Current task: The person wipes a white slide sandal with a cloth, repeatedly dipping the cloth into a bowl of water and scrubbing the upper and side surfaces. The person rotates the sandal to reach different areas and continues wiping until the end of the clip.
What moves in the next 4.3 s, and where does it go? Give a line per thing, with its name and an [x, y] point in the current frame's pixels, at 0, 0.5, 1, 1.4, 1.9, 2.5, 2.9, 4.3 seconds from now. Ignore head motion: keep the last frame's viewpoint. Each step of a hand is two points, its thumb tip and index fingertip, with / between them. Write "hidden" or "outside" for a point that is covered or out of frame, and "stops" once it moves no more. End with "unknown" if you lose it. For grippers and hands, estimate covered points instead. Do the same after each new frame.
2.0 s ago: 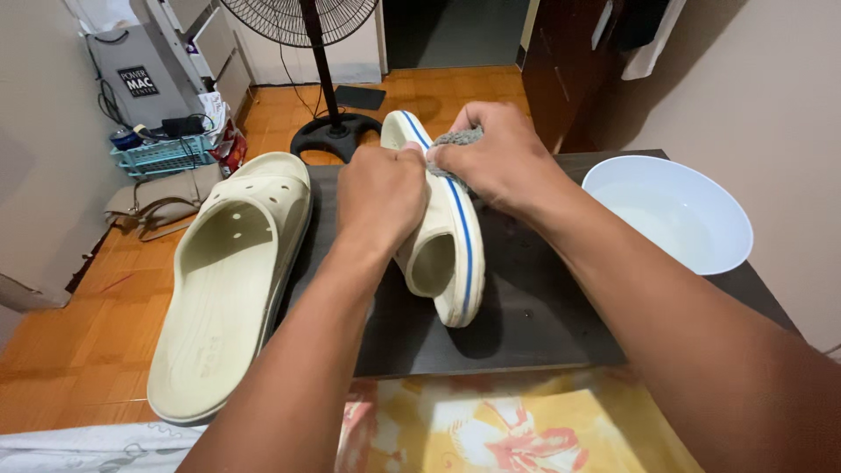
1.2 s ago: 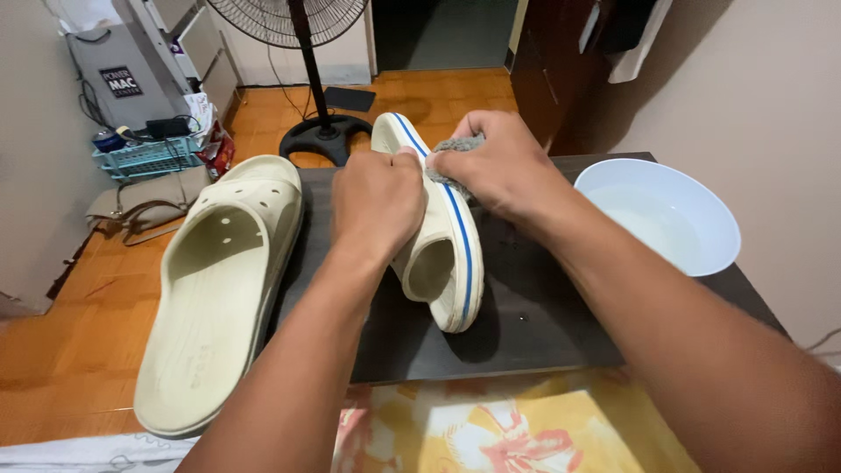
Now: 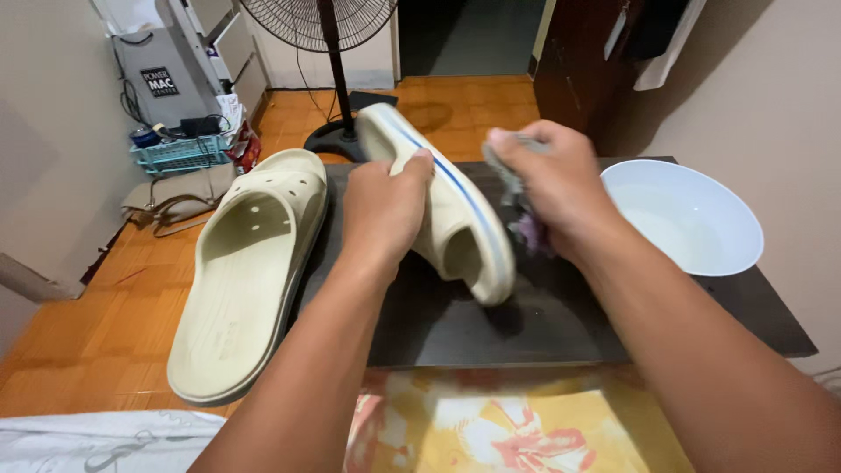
white slide sandal with blue stripe: [442, 208] [444, 225] [440, 218] [449, 222] [462, 214] [464, 214] [468, 214] [458, 207]
gray cleaning cloth: [515, 184] [559, 212] [545, 238] [573, 223] [670, 194] [669, 209] [674, 210] [541, 186]
left hand: [423, 154]/[416, 185] [437, 188]/[440, 204] [408, 169]/[409, 179] [437, 190]/[434, 158] [481, 230]/[464, 173] [490, 240]/[466, 177] [493, 243]/[465, 170] [482, 184]/[443, 141]
right hand: [488, 133]/[496, 152] [545, 164]/[540, 167] [535, 193]/[522, 186] [571, 158]/[551, 170] [648, 220]/[669, 203] [650, 235]/[670, 218] [648, 235]/[672, 219] [503, 190]/[531, 196]

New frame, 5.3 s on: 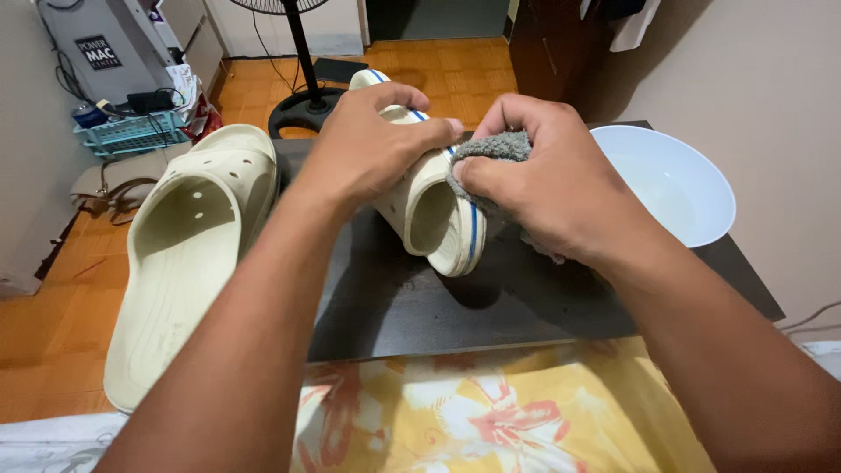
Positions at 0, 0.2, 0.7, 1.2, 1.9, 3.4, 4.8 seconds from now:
gray cleaning cloth: [491, 155] [501, 172] [492, 150] [513, 197] [513, 208] [498, 148] [485, 137]
left hand: [454, 130]/[425, 109] [443, 135]/[417, 112] [444, 132]/[420, 111] [444, 129]/[417, 108] [443, 127]/[418, 110] [439, 122]/[417, 108] [433, 120]/[416, 108]
right hand: [461, 168]/[484, 165] [462, 180]/[489, 176] [461, 162]/[485, 151] [475, 202]/[502, 200] [482, 211]/[508, 213] [469, 159]/[496, 152] [458, 148]/[480, 150]

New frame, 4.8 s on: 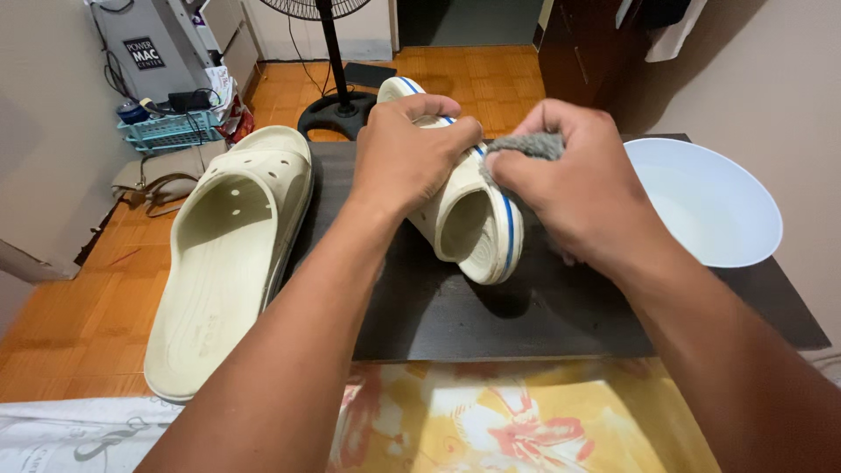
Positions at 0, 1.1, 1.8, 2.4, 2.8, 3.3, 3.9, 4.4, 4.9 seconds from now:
gray cleaning cloth: [523, 151] [536, 171] [525, 144] [519, 131] [550, 183] [538, 159] [527, 139] [528, 141] [531, 157]
right hand: [496, 161]/[517, 163] [500, 171]/[519, 178] [497, 148]/[515, 152] [489, 151]/[510, 149] [509, 195]/[532, 199] [501, 179]/[523, 183] [497, 154]/[520, 156] [499, 153]/[518, 159] [504, 163]/[518, 166]

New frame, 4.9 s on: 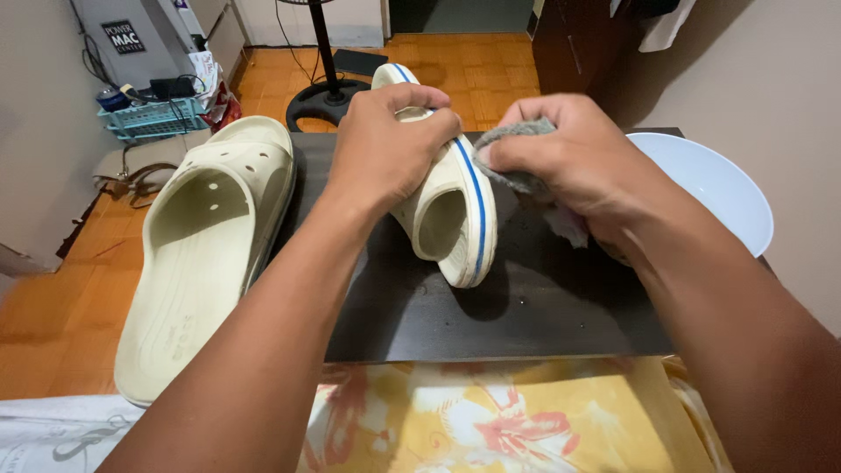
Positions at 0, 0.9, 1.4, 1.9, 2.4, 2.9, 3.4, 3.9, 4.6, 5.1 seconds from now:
gray cleaning cloth: [516, 150] [483, 116] [505, 147] [506, 152] [477, 114] [476, 116] [508, 162] [492, 122] [480, 110] [500, 135]
left hand: [449, 124]/[439, 108] [442, 119]/[441, 110] [438, 116]/[440, 105] [439, 118]/[443, 106] [435, 118]/[437, 111] [427, 117]/[392, 90] [431, 113]/[391, 97] [446, 108]/[391, 114] [437, 107]/[415, 132] [447, 115]/[418, 134]
right hand: [489, 155]/[504, 159] [461, 121]/[472, 127] [470, 142]/[486, 146] [473, 143]/[482, 150] [453, 111]/[465, 125] [454, 119]/[465, 129] [471, 153]/[486, 158] [466, 125]/[483, 129] [449, 114]/[464, 119] [468, 140]/[483, 144]

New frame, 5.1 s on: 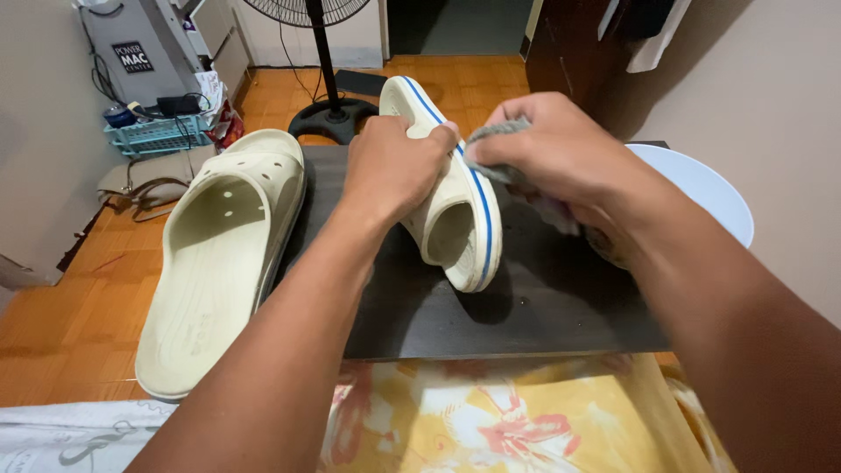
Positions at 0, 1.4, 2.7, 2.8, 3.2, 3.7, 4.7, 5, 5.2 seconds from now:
white slide sandal with blue stripe: [447, 183] [443, 177] [446, 177] [446, 176] [446, 173] [443, 175] [455, 156] [486, 159] [495, 160]
gray cleaning cloth: [501, 147] [514, 171] [506, 165] [511, 193] [508, 167] [511, 171] [622, 171] [663, 132] [657, 153]
left hand: [451, 128]/[423, 147] [446, 119]/[423, 141] [450, 123]/[425, 140] [449, 121]/[426, 140] [447, 121]/[429, 140] [444, 122]/[427, 144] [391, 135]/[420, 155] [412, 188]/[382, 240] [468, 154]/[449, 144]
right hand: [471, 151]/[485, 155] [483, 173]/[503, 182] [474, 175]/[498, 170] [484, 208]/[505, 201] [481, 182]/[499, 172] [478, 184]/[502, 176] [565, 178]/[577, 145] [625, 146]/[610, 101] [618, 163]/[602, 112]

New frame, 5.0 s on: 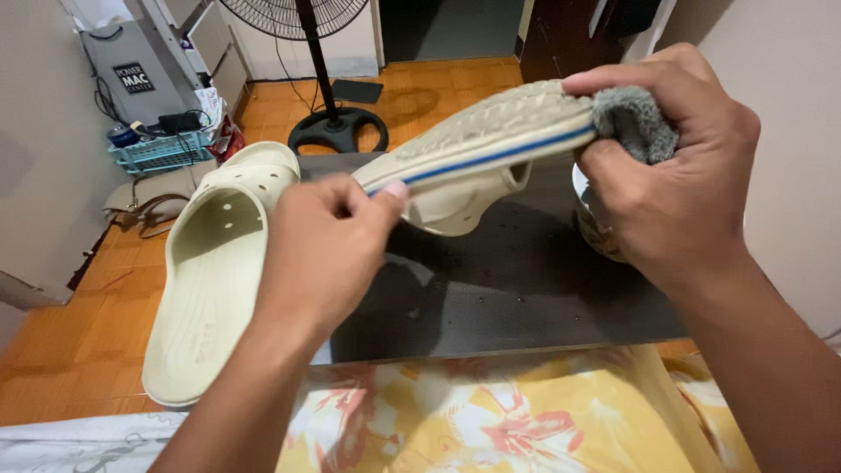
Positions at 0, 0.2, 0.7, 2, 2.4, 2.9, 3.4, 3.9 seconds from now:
white slide sandal with blue stripe: [467, 158] [471, 158] [430, 208] [416, 216] [427, 196] [447, 210] [461, 195] [455, 196]
gray cleaning cloth: [633, 124] [627, 144] [581, 240] [598, 245] [708, 174] [650, 202] [681, 186] [689, 168]
left hand: [397, 190]/[371, 242] [443, 153]/[426, 145] [594, 76]/[586, 40] [508, 280]/[556, 205] [498, 221]/[534, 171] [498, 177]/[511, 171] [488, 224]/[478, 164] [485, 218]/[456, 154]
right hand: [598, 139]/[581, 96] [592, 156]/[572, 107] [550, 246]/[537, 200] [560, 264]/[577, 213] [688, 171]/[683, 163] [633, 225]/[641, 204] [644, 194]/[662, 196] [648, 168]/[660, 177]

